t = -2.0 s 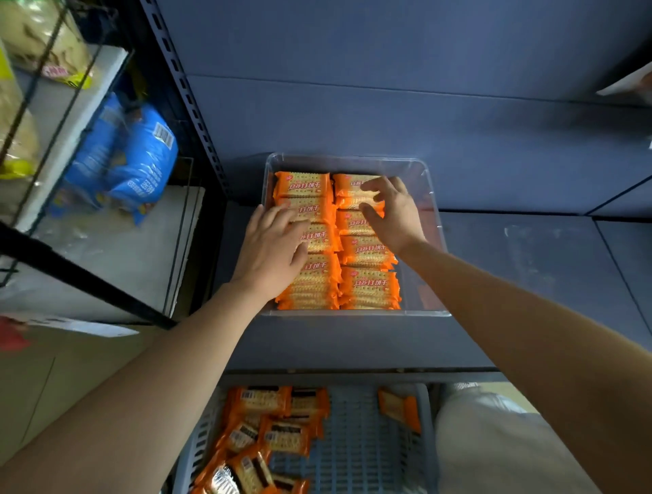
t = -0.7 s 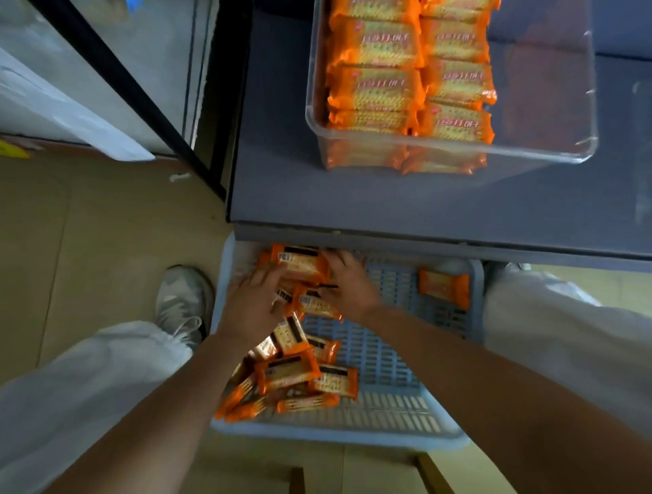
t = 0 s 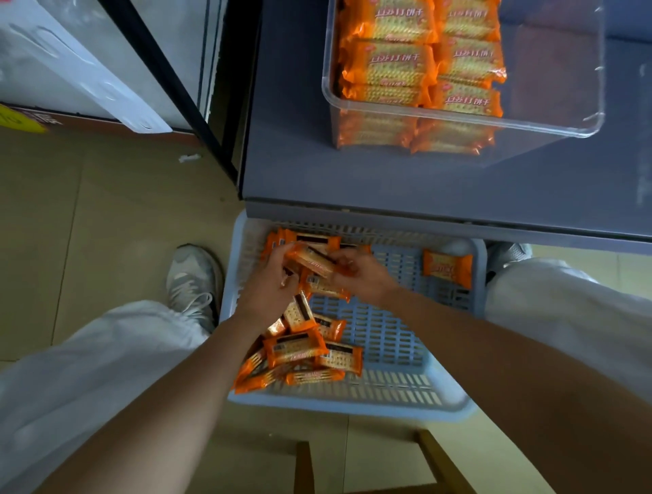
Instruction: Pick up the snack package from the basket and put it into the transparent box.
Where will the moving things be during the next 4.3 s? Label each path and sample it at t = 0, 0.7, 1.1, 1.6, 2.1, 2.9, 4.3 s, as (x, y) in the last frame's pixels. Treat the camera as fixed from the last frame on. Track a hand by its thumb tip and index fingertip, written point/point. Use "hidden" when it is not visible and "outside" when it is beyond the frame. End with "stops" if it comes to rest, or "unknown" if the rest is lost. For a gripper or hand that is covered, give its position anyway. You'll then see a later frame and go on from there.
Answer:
orange cracker packet: (311, 262) (348, 279) (344, 289) (305, 289) (257, 288) (275, 286) (339, 291)
orange cracker packet: (311, 242) (311, 242) (311, 242) (311, 242) (303, 248) (324, 270) (390, 268)
left hand: (296, 273)/(294, 237) (342, 281)/(336, 262) (327, 287)/(325, 276) (284, 288)/(288, 286) (241, 282)/(243, 286) (261, 275)/(263, 277) (341, 294)/(332, 279)
right hand: (328, 277)/(327, 256) (366, 260)/(364, 237) (365, 274)/(364, 255) (347, 288)/(345, 275) (318, 272)/(318, 239) (345, 263)/(333, 262) (401, 295)/(409, 231)

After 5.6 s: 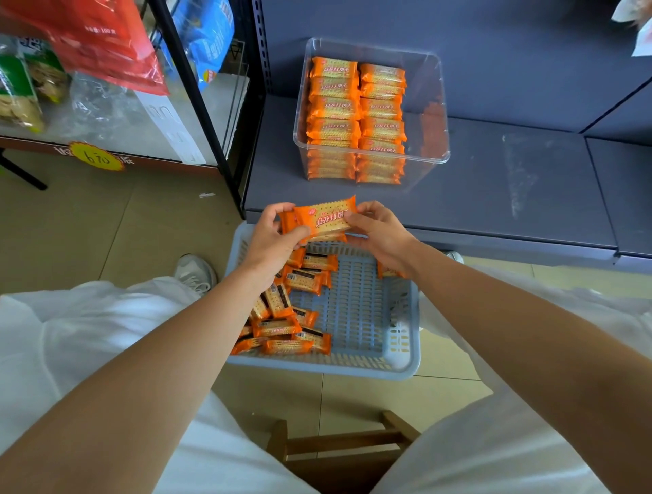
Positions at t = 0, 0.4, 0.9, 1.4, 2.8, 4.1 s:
orange cracker packet: (306, 226) (327, 200) (350, 129) (387, 104) (373, 93) hidden
orange cracker packet: (327, 217) (343, 197) (362, 122) (388, 94) (381, 95) (381, 95)
orange cracker packet: (277, 299) (277, 299) (277, 299) (277, 299) (277, 299) (288, 258)
left hand: (311, 226)/(297, 206) (323, 196)/(314, 176) (341, 113)/(330, 104) (347, 116)/(342, 95) (266, 252)/(265, 245) (283, 264)/(281, 253)
right hand: (343, 215)/(352, 215) (354, 197)/(351, 176) (366, 142)/(365, 107) (394, 108)/(398, 85) (297, 243)/(292, 237) (300, 252)/(295, 245)

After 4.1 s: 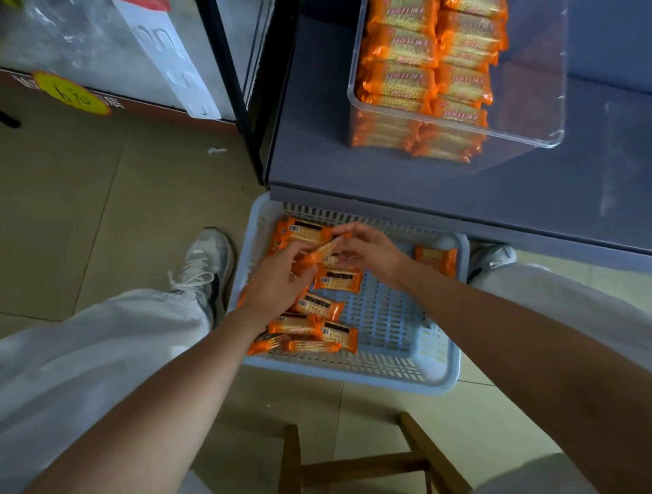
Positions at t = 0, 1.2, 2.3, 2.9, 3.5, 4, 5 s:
orange cracker packet: (321, 252) (295, 260) (310, 252) (332, 245) (400, 247) (475, 110) (467, 72)
orange cracker packet: hidden (333, 259) (338, 253) (354, 241) (404, 224) (475, 101) (468, 65)
left hand: (318, 265)/(315, 249) (282, 267)/(290, 254) (311, 258)/(317, 244) (340, 243)/(331, 239) (393, 221)/(392, 189) (459, 84)/(464, 58) (432, 82)/(422, 52)
right hand: (338, 247)/(331, 236) (334, 252)/(326, 244) (362, 250)/(349, 239) (373, 247)/(367, 227) (426, 223)/(421, 202) (470, 138)/(491, 87) (477, 88)/(489, 41)

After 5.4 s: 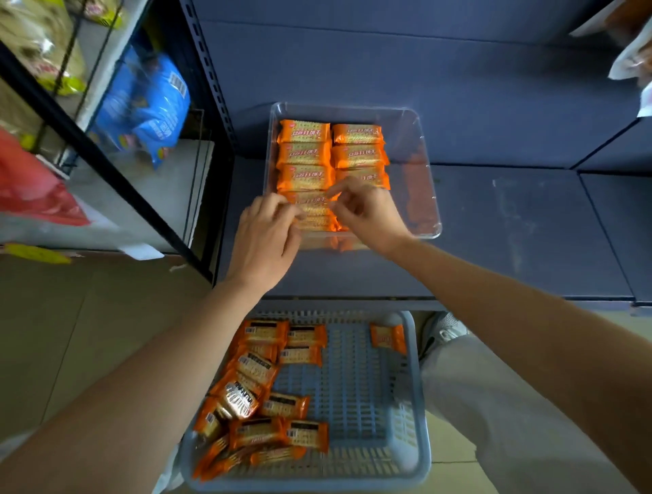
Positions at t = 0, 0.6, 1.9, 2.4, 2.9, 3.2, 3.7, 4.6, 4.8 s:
orange cracker packet: (255, 367) (255, 367) (268, 360) (279, 347) (249, 364) (252, 360) (254, 360) (274, 357) (278, 362)
orange cracker packet: (306, 335) (306, 335) (306, 335) (306, 335) (306, 335) (306, 335) (307, 336) (316, 336) (322, 338)
left hand: (294, 221)/(297, 216) (209, 394)/(208, 373) (250, 360)/(249, 343) (266, 373)/(264, 363) (233, 369)/(233, 360) (239, 364)/(240, 356) (242, 362)/(244, 354) (266, 365)/(265, 350) (271, 370)/(272, 356)
right hand: (335, 203)/(328, 196) (268, 385)/(265, 369) (282, 350)/(276, 348) (286, 339)/(292, 327) (304, 354)/(301, 343) (311, 358)/(303, 343) (321, 350)/(310, 336) (317, 348)/(319, 308) (321, 348)/(325, 318)

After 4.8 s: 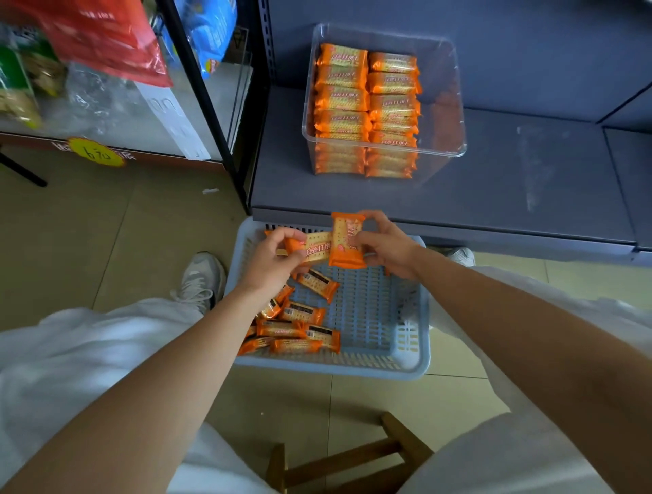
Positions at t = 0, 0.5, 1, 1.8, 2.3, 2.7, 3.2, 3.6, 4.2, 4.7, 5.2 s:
orange cracker packet: (311, 247) (312, 240) (351, 216) (403, 117) (393, 137) (396, 129) (392, 136) hidden hidden hidden hidden
orange cracker packet: (347, 240) (349, 226) (353, 207) (404, 114) (393, 134) (395, 126) (396, 131) stops
orange cracker packet: (317, 283) (317, 283) (317, 283) (317, 283) (317, 283) (317, 283) (317, 283) (314, 280) (313, 274) (308, 271) (305, 272)
left hand: (306, 251)/(307, 241) (319, 237)/(314, 229) (339, 202)/(334, 190) (354, 128)/(354, 110) (353, 136)/(349, 125) (352, 132)/(350, 127) (264, 243)/(265, 248) (250, 284)/(248, 270) (253, 279)/(253, 265) (285, 266)/(290, 264) (292, 252)/(293, 245)
right hand: (348, 242)/(352, 220) (345, 232)/(359, 231) (362, 215)/(361, 189) (408, 133)/(410, 101) (401, 148)/(400, 119) (400, 135)/(404, 110) (302, 248)/(299, 242) (310, 298)/(307, 285) (313, 275)/(305, 270) (319, 259)/(305, 254) (308, 265)/(300, 241)

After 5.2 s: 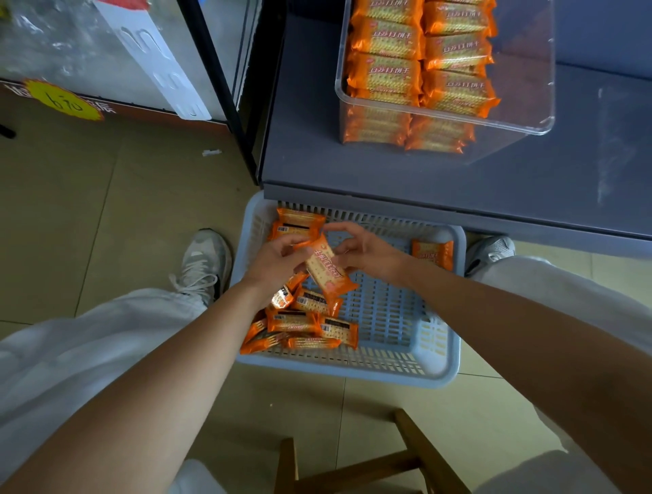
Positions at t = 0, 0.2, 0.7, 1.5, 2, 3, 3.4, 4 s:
orange cracker packet: (326, 267) (329, 242) (281, 271) (273, 278) (305, 269) (342, 251) (364, 214) (409, 71)
orange cracker packet: (315, 303) (315, 303) (315, 303) (324, 304) (350, 252) (366, 231) (363, 200) (404, 68)
left hand: (313, 246)/(314, 236) (322, 263)/(319, 249) (261, 271)/(259, 253) (255, 276)/(254, 261) (288, 265)/(286, 244) (350, 242)/(338, 232) (353, 209)/(348, 186) (373, 35)/(370, 38)
right hand: (332, 262)/(323, 231) (335, 251)/(333, 214) (311, 280)/(314, 271) (333, 305)/(332, 298) (366, 260)/(357, 247) (364, 250)/(381, 228) (390, 224)/(400, 179) (422, 95)/(437, 42)

